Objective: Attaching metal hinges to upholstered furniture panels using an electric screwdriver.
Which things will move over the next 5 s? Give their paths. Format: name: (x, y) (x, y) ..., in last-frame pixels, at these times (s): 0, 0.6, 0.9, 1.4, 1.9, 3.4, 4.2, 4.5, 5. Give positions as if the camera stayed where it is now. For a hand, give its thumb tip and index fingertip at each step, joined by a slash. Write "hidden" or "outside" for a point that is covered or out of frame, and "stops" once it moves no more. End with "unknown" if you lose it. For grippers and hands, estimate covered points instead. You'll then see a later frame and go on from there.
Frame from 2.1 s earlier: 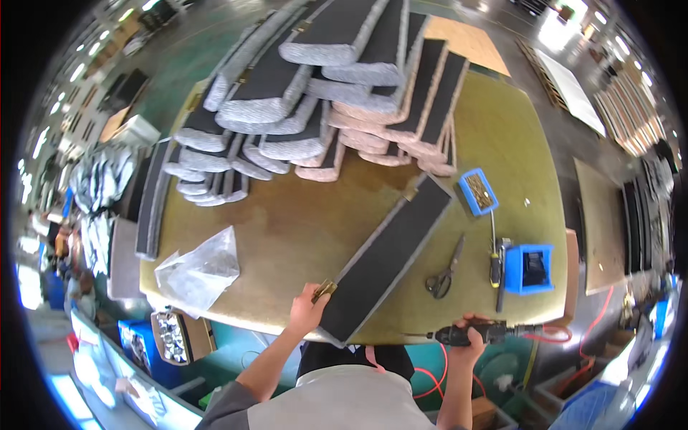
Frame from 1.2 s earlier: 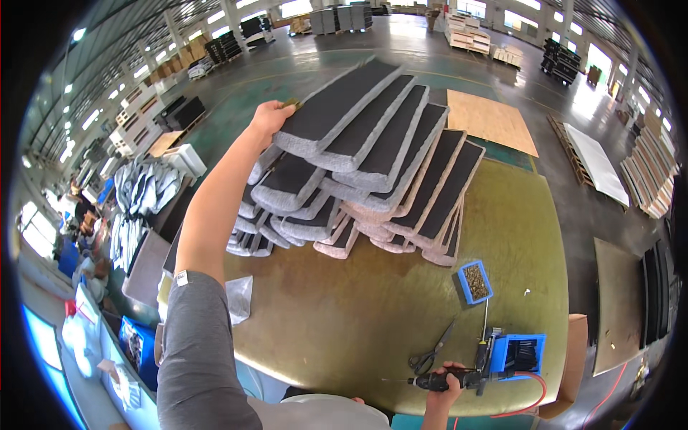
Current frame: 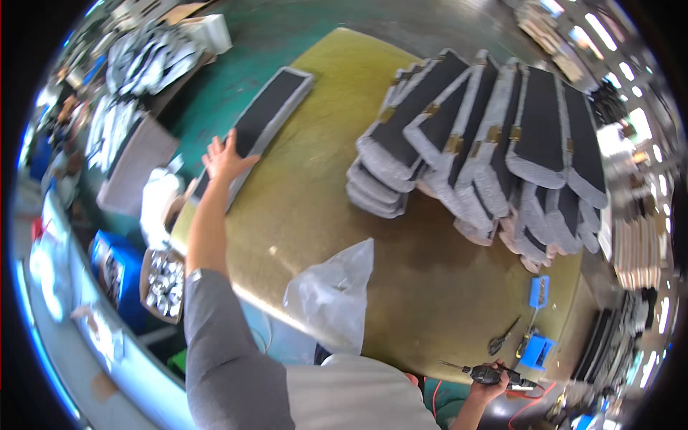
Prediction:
black panel with grey fabric edge: (253, 129) (239, 125) (204, 148) (453, 313) (449, 318) stops
black power screwdriver: (492, 375) (479, 386) (473, 367) (478, 384) (501, 403) (537, 375) (535, 372) (537, 373) (536, 383)
left hand: (255, 161)/(233, 130) (221, 148)/(235, 153) (167, 54)/(187, 62) (432, 346)/(443, 321) (497, 325)/(502, 316) (535, 287)/(535, 286) (536, 283)/(536, 287) (537, 291)/(536, 294) (491, 343)/(493, 346)
right hand: (503, 372)/(504, 363) (489, 384)/(491, 377) (481, 364)/(480, 357) (485, 381)/(484, 375) (506, 403)/(507, 396) (539, 377)/(538, 368) (538, 374)/(538, 365) (540, 375)/(540, 366) (539, 385)/(540, 376)

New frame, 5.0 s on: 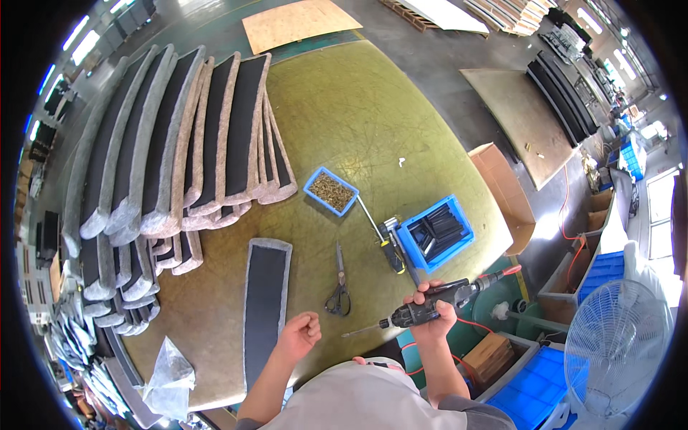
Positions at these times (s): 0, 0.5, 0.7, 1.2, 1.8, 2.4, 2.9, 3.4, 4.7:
black power screwdriver: (433, 304) (395, 388) (375, 399) (346, 336) (336, 318) (313, 351) (333, 363) (335, 354) (371, 334)
small brass screw: hidden (310, 375) (296, 379) (284, 355) (279, 353) (281, 367) (286, 371) hidden (305, 368)
left hand: (306, 316)/(313, 315) (301, 368)/(306, 366) (290, 379)/(293, 381) (276, 354)/(284, 357) (264, 367)/(273, 367) (187, 367)/(187, 363) (197, 360)/(192, 355) (162, 391)/(163, 388) (257, 335)/(258, 335)
right hand: (441, 304)/(435, 284) (401, 393)/(407, 369) (381, 404)/(388, 379) (354, 338)/(348, 308) (341, 314)/(332, 290) (314, 350)/(306, 327) (335, 361)/(333, 336) (341, 351)/(335, 328) (375, 330)/(370, 307)

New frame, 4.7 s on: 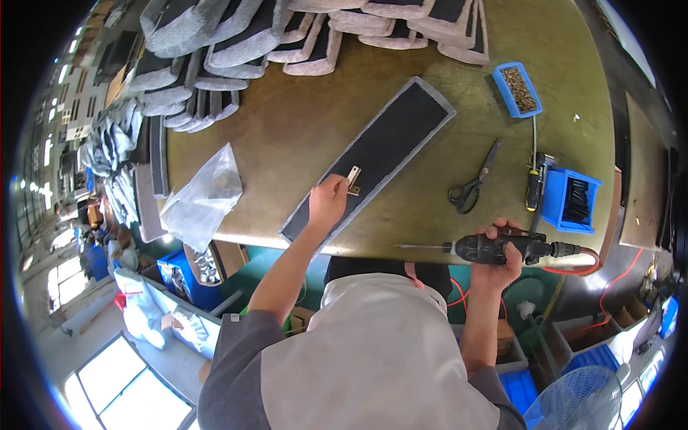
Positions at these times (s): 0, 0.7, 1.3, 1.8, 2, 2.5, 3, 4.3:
black power screwdriver: (500, 249) (495, 252) (515, 244) (510, 234) (502, 210) (492, 174) (488, 149) (466, 117)
brass hinge: (353, 176) (387, 144) (407, 128) (417, 132) stops
small brass screw: (401, 246) (394, 235) (411, 228) (429, 206) (428, 189) (425, 163) (429, 146) (423, 133)
left hand: (347, 181)/(346, 182) (386, 150)/(383, 140) (401, 129)/(398, 128) (412, 136)/(410, 135) stops
right hand: (510, 248)/(514, 222) (505, 256)/(516, 228) (523, 255)/(535, 224) (503, 262)/(540, 229) (495, 237)/(532, 200) (482, 194)/(515, 155) (477, 158)/(509, 134) (451, 121)/(480, 101)

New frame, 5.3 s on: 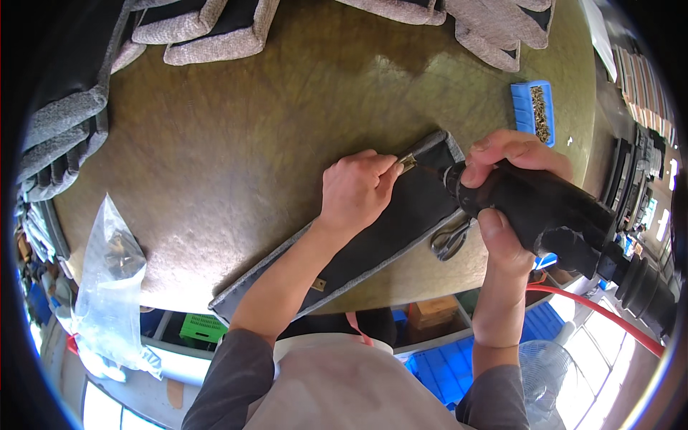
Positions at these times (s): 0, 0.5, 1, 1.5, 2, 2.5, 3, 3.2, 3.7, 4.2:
black power screwdriver: (548, 215) (542, 211) (534, 217) (533, 275) (524, 279) (522, 284) (520, 285) (520, 285) (543, 302) (546, 275)
small brass screw: hidden hidden hidden hidden hidden (372, 233) (370, 235) (376, 236) (396, 224) (406, 189)
left hand: (396, 168)/(388, 171) (396, 168)/(392, 166) (396, 167)/(391, 166) (392, 175)/(387, 170) (365, 226)/(377, 211) (378, 235)/(384, 232) (378, 247)/(387, 239) (383, 249)/(392, 244) (368, 207)/(369, 193) (380, 189)/(379, 173)
right hand: (481, 215)/(521, 153) (480, 214)/(517, 157) (471, 216)/(508, 159) (511, 270)/(549, 231) (538, 292)/(553, 255) (534, 297)/(548, 255) (534, 297)/(547, 256) (535, 297)/(550, 256) (547, 322)/(576, 276) (528, 291)/(572, 236)

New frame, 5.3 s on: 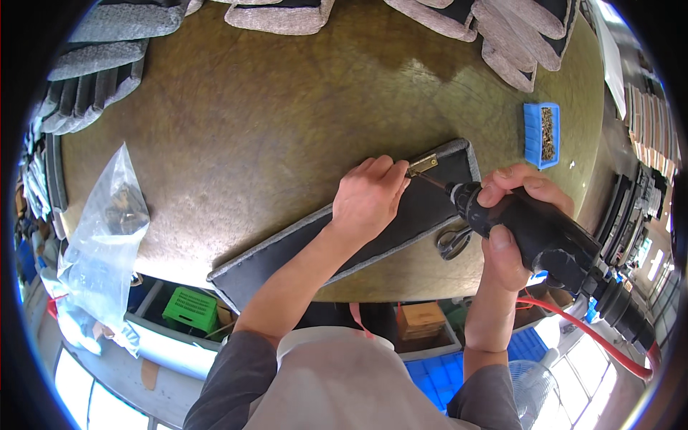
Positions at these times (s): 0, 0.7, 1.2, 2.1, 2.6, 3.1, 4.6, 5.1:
black panel with grey fabric edge: (368, 231) (368, 231) (368, 231) (368, 231) (368, 231) (384, 195) (386, 180) (386, 180)
black power screwdriver: (535, 233) (525, 193) (517, 194) (521, 200) (529, 241) (540, 292) (481, 343) (456, 349)
small brass screw: hidden hidden hidden hidden hidden hidden (377, 292) (349, 314)
left hand: (404, 181)/(404, 167) (408, 182)/(405, 165) (408, 183)/(406, 165) (406, 179)/(404, 164) (406, 186)/(405, 165) (413, 223)/(424, 192) (370, 293)/(375, 293) (342, 276)/(345, 262)
right hand: (494, 236)/(541, 186) (465, 201)/(497, 133) (456, 207)/(483, 139) (453, 197)/(481, 138) (503, 233)/(535, 200) (546, 297)/(560, 268) (488, 351)/(505, 325) (468, 358)/(480, 333)

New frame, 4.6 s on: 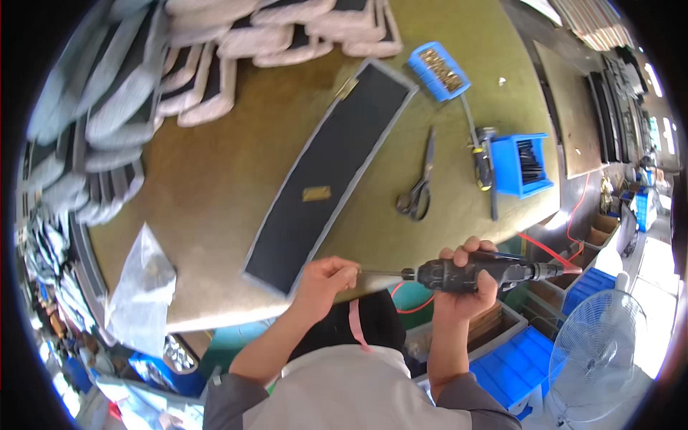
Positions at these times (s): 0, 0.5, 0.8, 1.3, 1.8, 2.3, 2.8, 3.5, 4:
black power screwdriver: (473, 273) (450, 291) (458, 271) (453, 249) (448, 243) (439, 238) (351, 250) (321, 250) (321, 251)
brass hinge: (316, 193) (316, 193) (307, 193) (308, 182) (292, 206) (259, 230) (239, 237) stops
small brass screw: (358, 271) (335, 294) (343, 289) (346, 277) (341, 281) (343, 288) (278, 305) (266, 309) (265, 306)
left hand: (351, 274)/(357, 272) (319, 264)/(317, 252) (317, 200)/(314, 190) (312, 203)/(309, 198) (308, 233)/(311, 223) (294, 244)/(283, 232) (266, 247)/(257, 239) (272, 240)/(271, 242) (273, 239)/(272, 241)
right hand: (485, 277)/(490, 243) (465, 294)/(467, 264) (472, 274)/(470, 240) (466, 251)/(461, 220) (463, 244)/(456, 211) (456, 233)/(446, 205) (358, 259)/(346, 228) (323, 250)/(313, 228) (322, 252)/(312, 230)

